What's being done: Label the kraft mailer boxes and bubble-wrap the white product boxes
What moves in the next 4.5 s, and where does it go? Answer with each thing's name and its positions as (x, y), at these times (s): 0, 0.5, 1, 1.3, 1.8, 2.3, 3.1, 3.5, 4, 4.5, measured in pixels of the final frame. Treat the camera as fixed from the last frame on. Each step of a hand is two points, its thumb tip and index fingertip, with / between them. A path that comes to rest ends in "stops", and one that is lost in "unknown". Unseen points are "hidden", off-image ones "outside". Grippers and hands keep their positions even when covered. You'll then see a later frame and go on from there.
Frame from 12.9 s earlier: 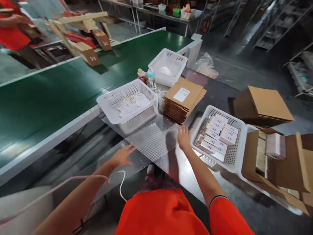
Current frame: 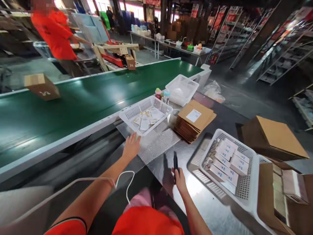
long bubble wrap strip: (134, 157) (134, 157) (134, 157) (134, 157) (134, 157) (134, 157) (134, 157) (134, 157) (134, 157) (128, 149)
short bubble wrap piece: hidden hidden hidden hidden hidden hidden (159, 141) (160, 142) (154, 143) (164, 88)
black utility knife: hidden (161, 144) (159, 146) (148, 143) (142, 142) (144, 144) (191, 201) (189, 199) stops
left hand: (138, 145)/(140, 137) (134, 132)/(135, 131) (136, 146)/(141, 142) (133, 143)/(138, 141) (133, 142)/(136, 139) (135, 142)/(143, 135) (134, 144)/(144, 136) (135, 142)/(143, 135) (134, 145)/(138, 143) (135, 145)/(140, 142)

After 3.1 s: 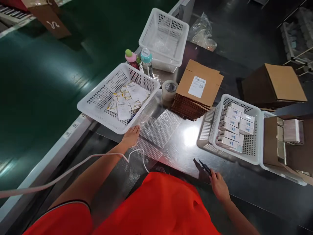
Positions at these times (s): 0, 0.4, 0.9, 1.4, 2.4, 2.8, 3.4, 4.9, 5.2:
long bubble wrap strip: (132, 163) (132, 163) (132, 163) (134, 154) (143, 149) stops
short bubble wrap piece: (161, 129) (162, 129) (155, 133) (141, 47) (134, 101) stops
long pinkish-white box: (293, 131) (293, 131) (293, 131) (293, 131) (293, 131) (293, 131) (293, 131) (293, 131) (292, 139)
left hand: (134, 143)/(141, 129) (135, 141)/(140, 130) (134, 144)/(138, 139) (136, 144)/(140, 137) (157, 142)/(156, 132) unknown
right hand: (209, 176)/(207, 170) (166, 147)/(166, 138) (167, 137)/(167, 138) (109, 82)/(110, 75) (164, 151)/(164, 142) (203, 142)/(202, 134) (235, 149)/(236, 145) outside (300, 153)/(305, 149)

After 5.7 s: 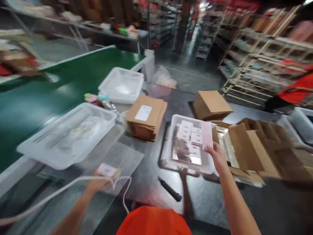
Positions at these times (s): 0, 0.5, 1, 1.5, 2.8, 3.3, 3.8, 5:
white box with blue logo: hidden (91, 172) (87, 169) (87, 169) (102, 177) (102, 177) (99, 170) (103, 171)
long pinkish-white box: (207, 136) (110, 158) (106, 158) (105, 159) (110, 165) (110, 165) (110, 165) (107, 162)
right hand: (205, 144)/(204, 143) (115, 167)/(117, 161) (102, 174)/(108, 159) (102, 175)/(106, 161) (180, 179)/(178, 175) (184, 165)/(183, 162) (154, 170)/(151, 169) (115, 173)/(114, 166)

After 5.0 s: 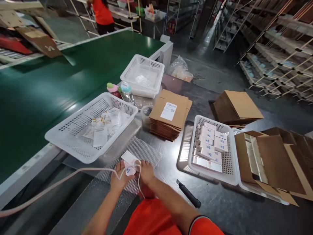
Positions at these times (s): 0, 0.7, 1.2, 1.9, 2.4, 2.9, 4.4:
white box with blue logo: (130, 169) (130, 168) (129, 168) (129, 169) (126, 168) (125, 169) (98, 204)
long pinkish-white box: (131, 159) (149, 159) (156, 152) (155, 156) (134, 157) (131, 158) (111, 169)
left hand: (129, 174)/(125, 161) (130, 173)/(125, 162) (130, 173)/(124, 162) (131, 173)/(126, 161) (129, 173)/(122, 159) (131, 173)/(121, 159) (118, 180)/(110, 167)
right hand: (138, 170)/(136, 163) (145, 163)/(148, 151) (152, 154)/(155, 143) (152, 156)/(154, 145) (138, 164)/(144, 164) (136, 170)/(136, 169) (118, 199)/(115, 197)

